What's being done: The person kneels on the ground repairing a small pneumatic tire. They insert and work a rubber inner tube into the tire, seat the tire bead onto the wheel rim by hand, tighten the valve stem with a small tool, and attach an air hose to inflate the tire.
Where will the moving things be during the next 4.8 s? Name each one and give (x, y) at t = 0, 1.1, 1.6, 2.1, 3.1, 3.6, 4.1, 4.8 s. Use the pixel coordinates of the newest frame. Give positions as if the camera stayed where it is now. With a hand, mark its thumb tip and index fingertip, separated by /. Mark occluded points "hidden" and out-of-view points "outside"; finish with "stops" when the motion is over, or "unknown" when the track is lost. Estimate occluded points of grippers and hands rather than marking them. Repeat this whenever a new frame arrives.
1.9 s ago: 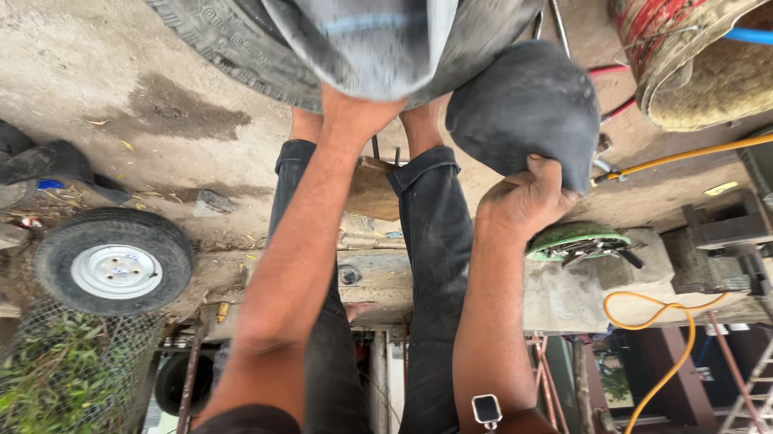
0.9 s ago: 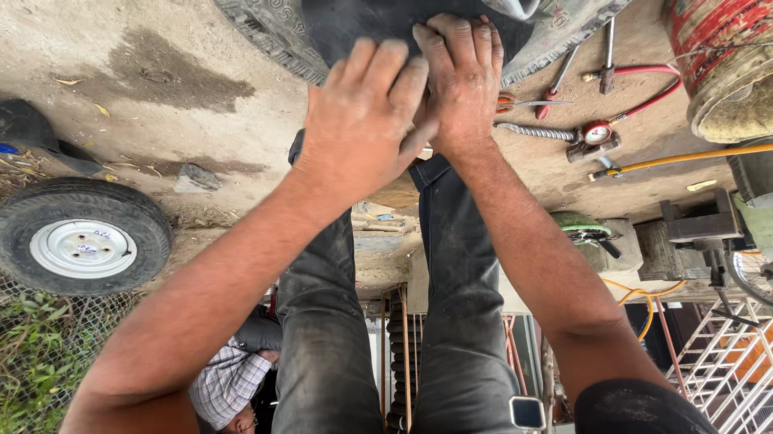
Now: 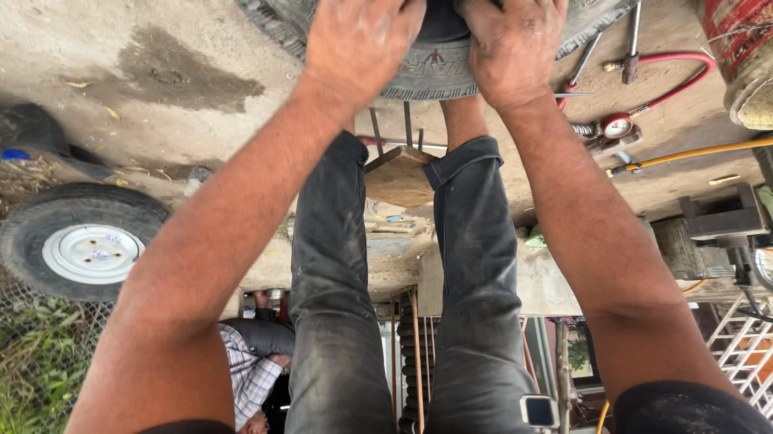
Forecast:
gray-black rubber inner tube: (441, 17) outside outside outside outside outside outside outside
right hand: (486, 18)/(464, 4) (420, 118)/(433, 32) (426, 110)/(440, 46) (429, 116)/(441, 53) (425, 109)/(431, 20) (430, 100)/(431, 11) (430, 67)/outside (429, 110)/(427, 23)

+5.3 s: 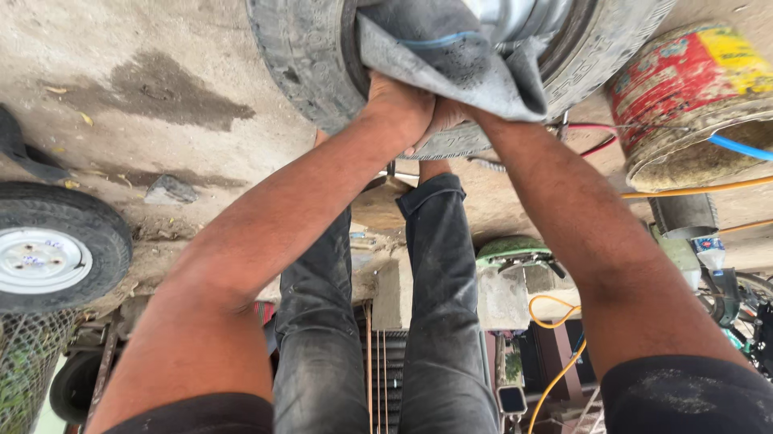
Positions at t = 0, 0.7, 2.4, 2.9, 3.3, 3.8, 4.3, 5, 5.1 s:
gray-black rubber inner tube: (447, 55) (445, 53) (429, 80) (420, 81) (409, 75) (413, 72) (425, 71) (389, 44) (385, 48)
left hand: (417, 110)/(417, 90) (404, 125)/(407, 86) (429, 128)/(433, 99) (427, 133)/(433, 93) (431, 138)/(436, 100) (433, 148)/(433, 95) (435, 127)/(426, 85) (433, 136)/(426, 88) (434, 140)/(426, 93)
right hand: (414, 129)/(423, 50) (404, 157)/(415, 94) (453, 78)/(458, 69) (438, 103)/(441, 104) (420, 81)/(432, 86) (422, 86)/(451, 106) (440, 74)/(454, 83) (382, 55)/(392, 41) (386, 60)/(388, 44)

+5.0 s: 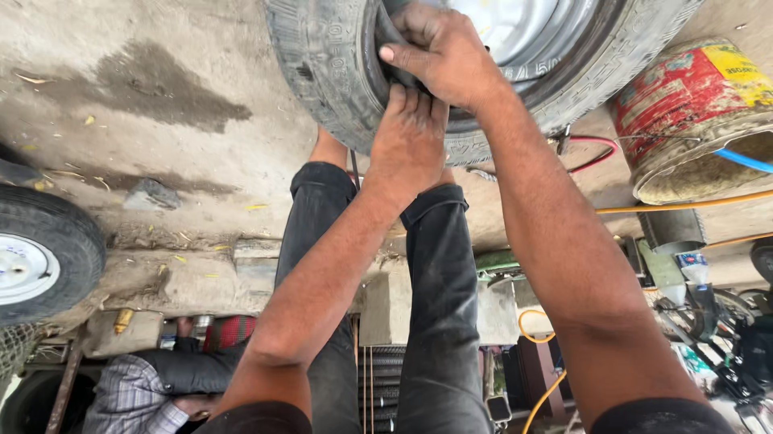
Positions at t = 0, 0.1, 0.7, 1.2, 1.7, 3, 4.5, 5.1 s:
gray-black rubber inner tube: (396, 42) (392, 46) (378, 53) (429, 70) (419, 79) (397, 89) (448, 86) (454, 83)
worn tire on white rim: (483, 27) (483, 27) (483, 27) (483, 27) (483, 27) (483, 27) (483, 27) (540, 88)
left hand: (438, 140)/(433, 90) (439, 144)/(433, 94) (437, 147)/(431, 90) (435, 134)/(437, 101) (441, 151)/(436, 108) (339, 71)/(378, 34) (354, 102)/(351, 68) (341, 81)/(327, 34)
right hand: (389, 53)/(400, 40) (394, 57)/(396, 42) (356, 82)/(373, 56) (455, 86)/(468, 72) (442, 102)/(464, 107) (368, 113)/(396, 63) (375, 112)/(379, 80) (373, 108)/(385, 66)

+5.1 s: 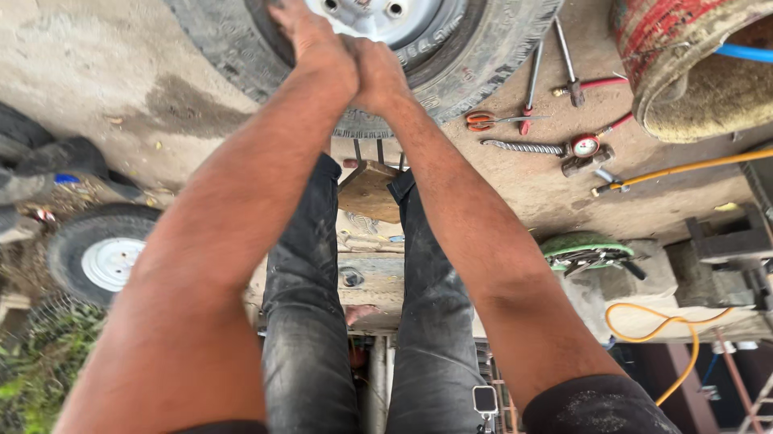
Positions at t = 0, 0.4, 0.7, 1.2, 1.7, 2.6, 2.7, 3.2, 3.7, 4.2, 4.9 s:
gray-black rubber inner tube: (417, 48) (434, 38) (440, 36) (457, 26) (459, 24) (472, 6) (472, 7) (473, 14) (474, 20) hidden hidden
worn tire on white rim: (365, 19) (373, 35) (368, 35) (364, 15) (371, 18) (374, 14) (374, 16) (374, 40) (388, 39) (374, 30) (380, 26)
left hand: (310, 71)/(290, 31) (344, 79)/(341, 60) (338, 100)/(342, 70) (358, 83)/(360, 61) (372, 68)/(368, 57) (398, 87)/(398, 66) (395, 93)/(396, 66) (398, 105)/(395, 80) (398, 98)/(397, 84) (406, 108)/(383, 62) (386, 101)/(384, 75)
right hand: (330, 88)/(334, 47) (337, 94)/(354, 49) (348, 112)/(359, 36) (372, 125)/(371, 59) (376, 128)/(379, 72) (416, 132)/(395, 57) (431, 127)/(408, 53) (430, 122)/(406, 54) (429, 111)/(432, 57) (427, 129)/(438, 78) (428, 96)/(421, 69)

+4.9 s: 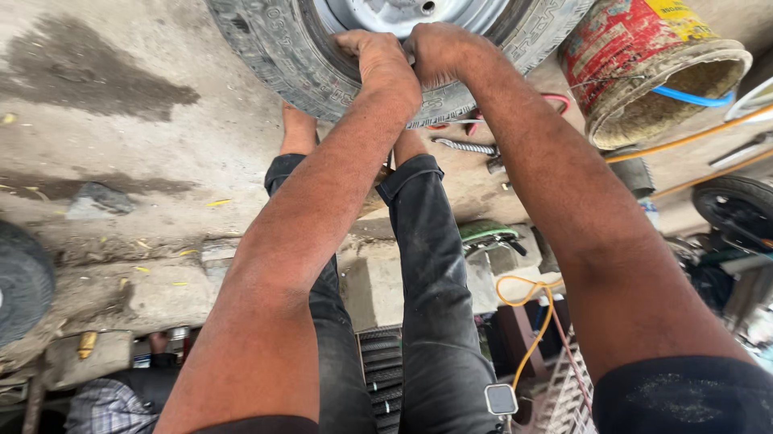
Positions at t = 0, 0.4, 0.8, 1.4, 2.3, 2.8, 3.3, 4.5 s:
worn tire on white rim: (399, 14) (400, 15) (401, 12) (391, 27) (390, 33) (400, 19) (377, 59) (338, 44)
left hand: (375, 91)/(370, 64) (358, 88)/(356, 45) (368, 87)/(366, 48) (363, 84)/(358, 61) (369, 99)/(363, 70) (366, 96)/(365, 64) (389, 85)/(379, 48) (391, 78)/(379, 61)
right hand: (420, 91)/(409, 64) (388, 76)/(398, 68) (390, 72)/(401, 60) (387, 76)/(404, 65) (387, 117)/(394, 76) (379, 96)/(387, 63) (446, 126)/(405, 117) (473, 73)/(460, 72)

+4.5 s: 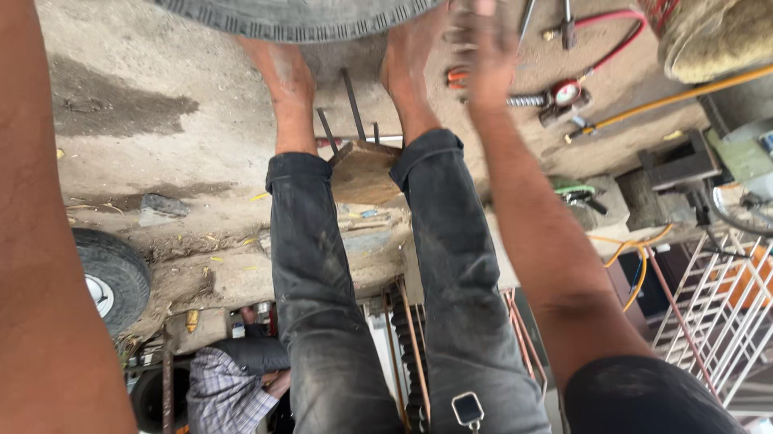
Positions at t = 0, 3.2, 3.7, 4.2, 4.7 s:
worn tire on white rim: (302, 12) outside stops
red-handled flat metal tool: (527, 22) (360, 36) (373, 30) (428, 146) hidden
right hand: (485, 7)/(472, 9) (391, 119)/(394, 104) (395, 78)/(414, 2) (467, 210)/(476, 188) outside

